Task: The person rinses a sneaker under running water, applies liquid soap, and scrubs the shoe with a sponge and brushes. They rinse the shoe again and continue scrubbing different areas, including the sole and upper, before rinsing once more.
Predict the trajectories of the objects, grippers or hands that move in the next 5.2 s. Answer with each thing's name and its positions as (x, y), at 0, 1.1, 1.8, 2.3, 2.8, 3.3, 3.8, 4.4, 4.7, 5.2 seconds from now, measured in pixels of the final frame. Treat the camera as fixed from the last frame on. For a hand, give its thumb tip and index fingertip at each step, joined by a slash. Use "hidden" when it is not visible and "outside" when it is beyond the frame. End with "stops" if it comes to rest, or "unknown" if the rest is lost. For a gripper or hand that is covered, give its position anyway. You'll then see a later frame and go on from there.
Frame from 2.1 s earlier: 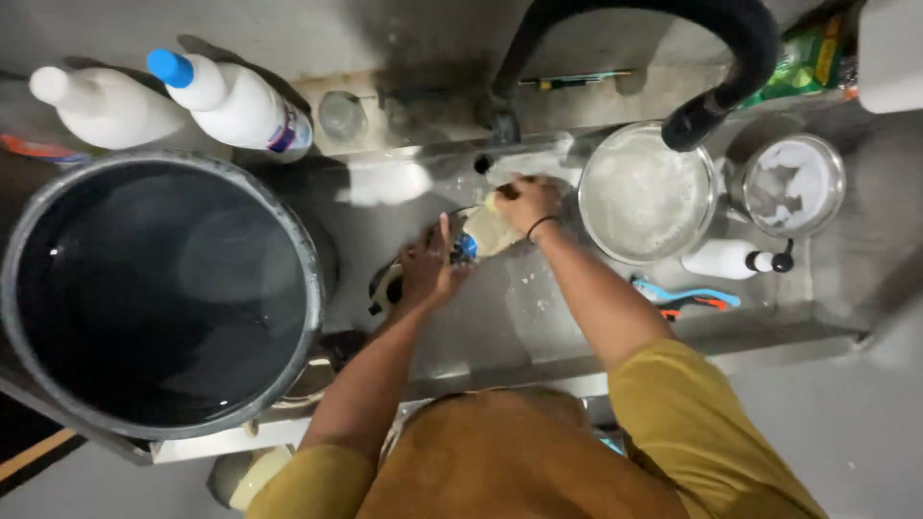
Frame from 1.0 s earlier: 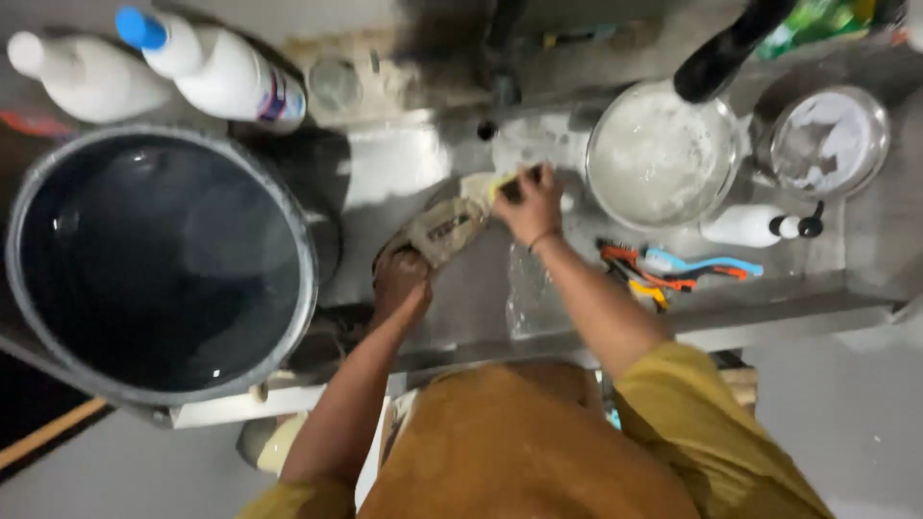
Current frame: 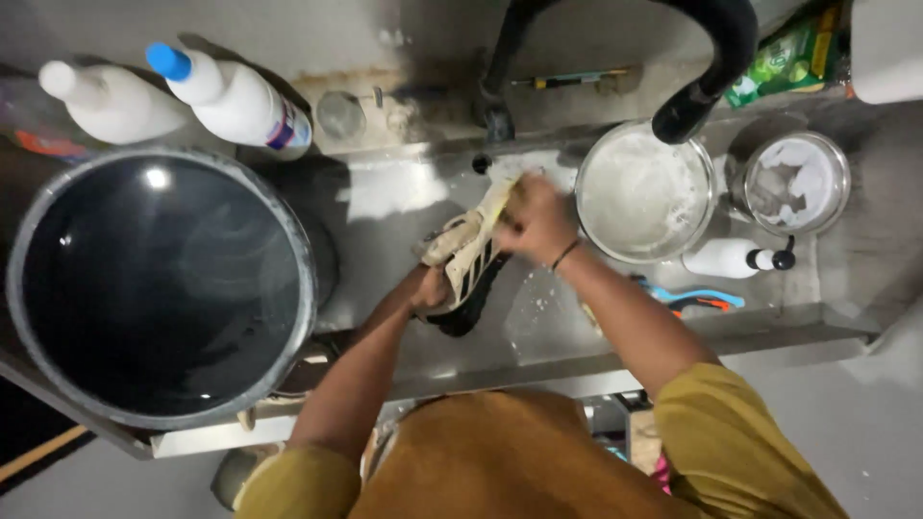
beige sneaker with black stripes: (473, 257) (467, 255) (472, 233) (476, 248) (487, 254) (493, 254) (496, 255) (491, 252) (492, 233) (479, 231)
wooden scrub brush with yellow bristles: (511, 209) (493, 225) (467, 266) (470, 275) (495, 245) (517, 218) (527, 215) (519, 212) (481, 266) (472, 288)
left hand: (462, 281)/(465, 255) (469, 261)/(476, 247) (457, 244)/(463, 240) (465, 251)/(471, 253) (486, 262)/(483, 254) (495, 270)/(492, 265) (502, 283)/(490, 284) (499, 271)/(491, 278) (491, 257)/(486, 268) (477, 262)/(479, 280)
right hand: (495, 231)/(497, 199) (494, 243)/(492, 209) (467, 283)/(468, 252) (468, 292)/(468, 260) (484, 265)/(486, 229) (495, 250)/(491, 214) (510, 249)/(519, 212) (515, 244)/(523, 201) (486, 276)/(484, 226) (468, 296)/(467, 267)

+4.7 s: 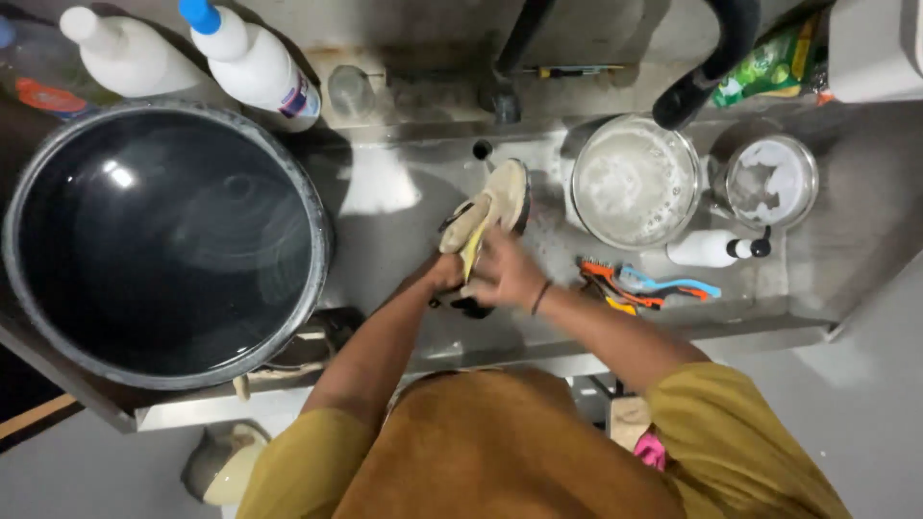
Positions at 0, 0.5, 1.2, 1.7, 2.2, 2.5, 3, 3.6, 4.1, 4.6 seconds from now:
beige sneaker with black stripes: (483, 228) (471, 227) (442, 222) (436, 219) (435, 226) (433, 220) (436, 223) (435, 206) (429, 202) (411, 211)
wooden scrub brush with yellow bristles: (476, 254) (466, 276) (457, 235) (481, 195) (499, 194) (477, 184) (505, 189) (474, 203) (466, 190) (610, 195)
left hand: (482, 251)/(477, 263) (468, 255)/(469, 275) (439, 284)/(424, 220) (429, 269)/(414, 204) (430, 264)/(412, 203) (434, 262)/(416, 200) (432, 264)/(412, 202) (454, 232)/(419, 168) (441, 221)/(407, 161) (454, 207)/(420, 157)
right hand: (480, 264)/(479, 214) (462, 284)/(461, 255) (463, 244)/(472, 226) (464, 216)/(483, 191) (470, 209)/(492, 184) (465, 204)/(484, 180) (485, 202)/(506, 173) (481, 203)/(496, 190) (465, 191)/(484, 181) (592, 191)/(617, 180)

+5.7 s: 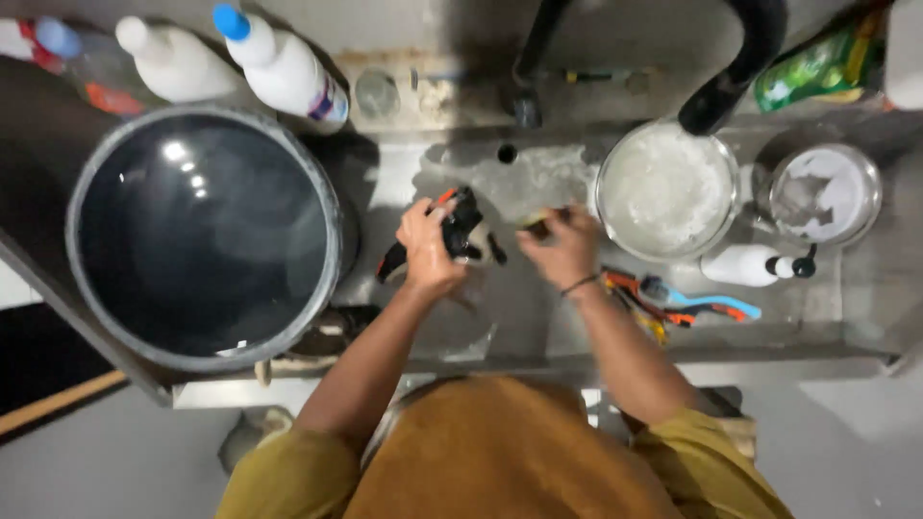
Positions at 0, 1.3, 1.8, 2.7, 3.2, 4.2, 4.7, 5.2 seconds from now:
beige sneaker with black stripes: (454, 238) (455, 238) (477, 242) (456, 236) (457, 223) (453, 255) (463, 231) (461, 232)
wooden scrub brush with yellow bristles: (545, 223) (655, 189) (553, 206) (569, 194) (480, 236) (566, 209) (493, 235) (488, 237)
left hand: (462, 240)/(452, 201) (461, 268)/(440, 192) (478, 270)/(455, 189) (436, 284)/(416, 218) (458, 273)/(450, 224) (429, 303)/(405, 261) (460, 280)/(438, 237) (452, 278)/(434, 238)
right hand: (526, 229)/(537, 218) (625, 189)/(661, 173) (516, 213)/(536, 186) (561, 201)/(579, 184) (469, 249)/(483, 216) (563, 216)/(574, 201) (488, 250)/(502, 225) (484, 252)/(498, 224)

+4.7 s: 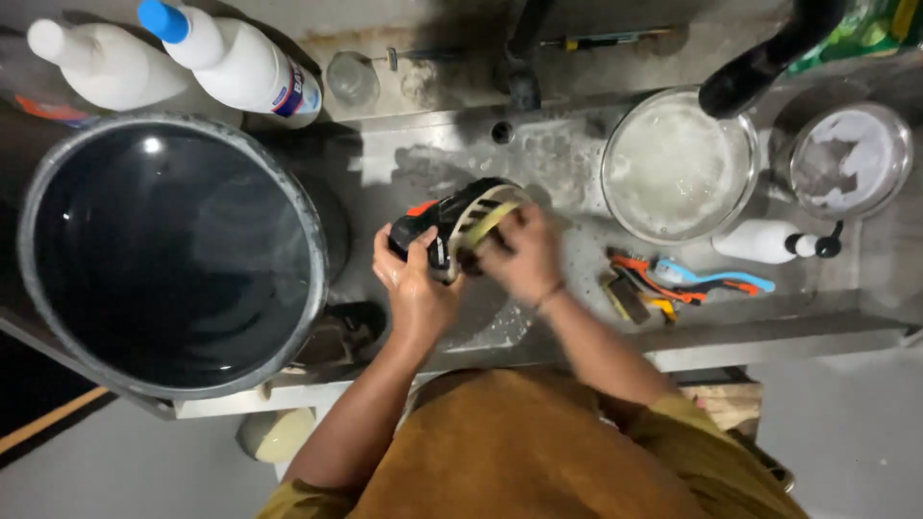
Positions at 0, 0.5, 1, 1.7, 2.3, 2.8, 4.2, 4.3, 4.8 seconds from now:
beige sneaker with black stripes: (459, 226) (457, 228) (444, 247) (452, 254) (455, 258) (453, 226) (443, 228) (451, 218) (453, 227)
wooden scrub brush with yellow bristles: (492, 228) (486, 228) (454, 248) (653, 164) (531, 206) (668, 169) (484, 216) (532, 182) (667, 163)
left hand: (457, 278)/(431, 236) (449, 276)/(427, 237) (432, 296)/(405, 256) (428, 319)/(395, 261) (433, 299)/(401, 258) (491, 264)/(505, 211) (454, 240)/(435, 225) (452, 236)/(435, 222) (462, 268)/(436, 224)
right hand: (487, 244)/(501, 217) (482, 244)/(496, 214) (480, 221)/(498, 208) (634, 156)/(664, 155) (511, 205)/(524, 199) (640, 168)/(672, 158) (476, 214)/(484, 200) (498, 202)/(508, 191) (643, 165)/(679, 137)

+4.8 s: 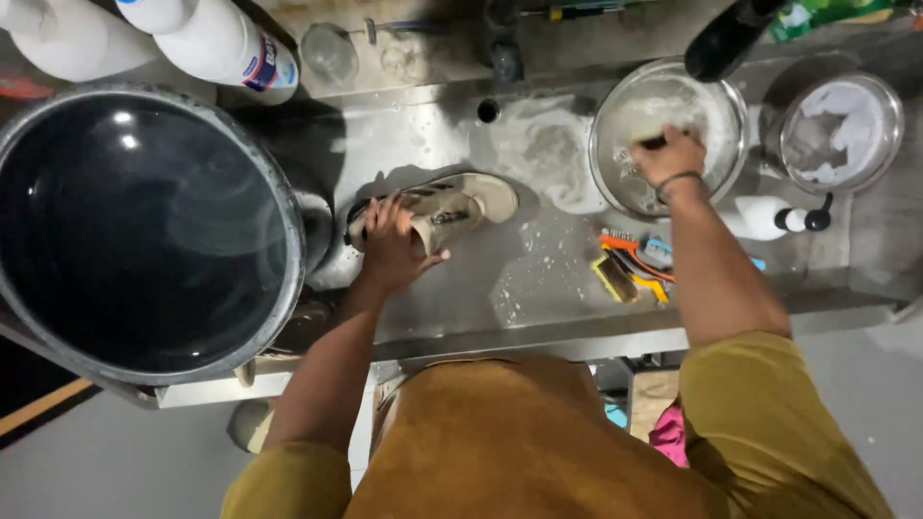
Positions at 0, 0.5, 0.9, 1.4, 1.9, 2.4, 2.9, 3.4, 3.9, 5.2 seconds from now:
beige sneaker with black stripes: (436, 211) (427, 207) (425, 218) (431, 211) (403, 185) (405, 190) (407, 188) (404, 185) (426, 181) (437, 192)
wooden scrub brush with yellow bristles: (653, 140) (488, 219) (496, 175) (557, 192) (502, 220) (497, 206) (505, 217) (533, 202) (529, 182) (520, 180)
left hand: (445, 252)/(418, 207) (418, 230)/(422, 220) (419, 229)/(426, 211) (417, 217)/(421, 201) (431, 223)/(433, 208) (431, 228)/(442, 202) (439, 229)/(444, 209) (439, 211)/(446, 204) (468, 196)/(464, 171) (432, 185)/(431, 188)
right hand: (628, 143)/(665, 113) (492, 237)/(466, 183) (490, 233)/(492, 180) (548, 231)/(561, 193) (505, 246)/(515, 191) (481, 236)/(497, 201) (488, 242)/(506, 208) (525, 216)/(547, 186) (516, 210)/(531, 166) (521, 199)/(541, 149)

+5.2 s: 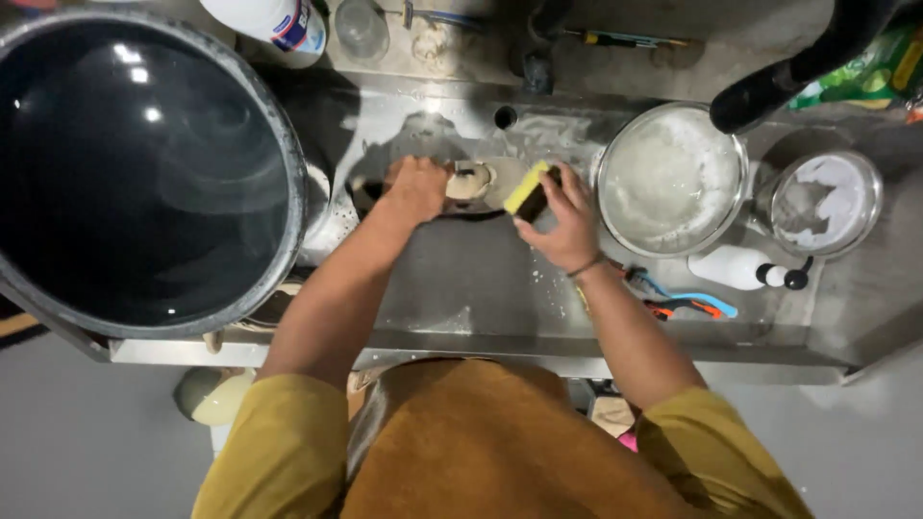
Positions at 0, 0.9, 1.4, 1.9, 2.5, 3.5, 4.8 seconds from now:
beige sneaker with black stripes: (444, 187) (452, 203) (460, 201) (463, 199) (469, 206) (486, 200) (473, 188)
wooden scrub brush with yellow bristles: (532, 192) (518, 152) (584, 143) (493, 186) (491, 210) (563, 290) (563, 290)
left hand: (441, 179)/(439, 182) (453, 203)/(436, 202) (469, 207)/(442, 183) (474, 220)/(458, 161) (481, 223)/(487, 167) (541, 204)/(541, 137) (486, 179)/(426, 170)
right hand: (526, 210)/(556, 165) (501, 198)/(531, 147) (562, 158)/(604, 128) (494, 211)/(512, 159) (490, 203)/(499, 161) (642, 165)/(617, 165) (619, 181)/(609, 181)

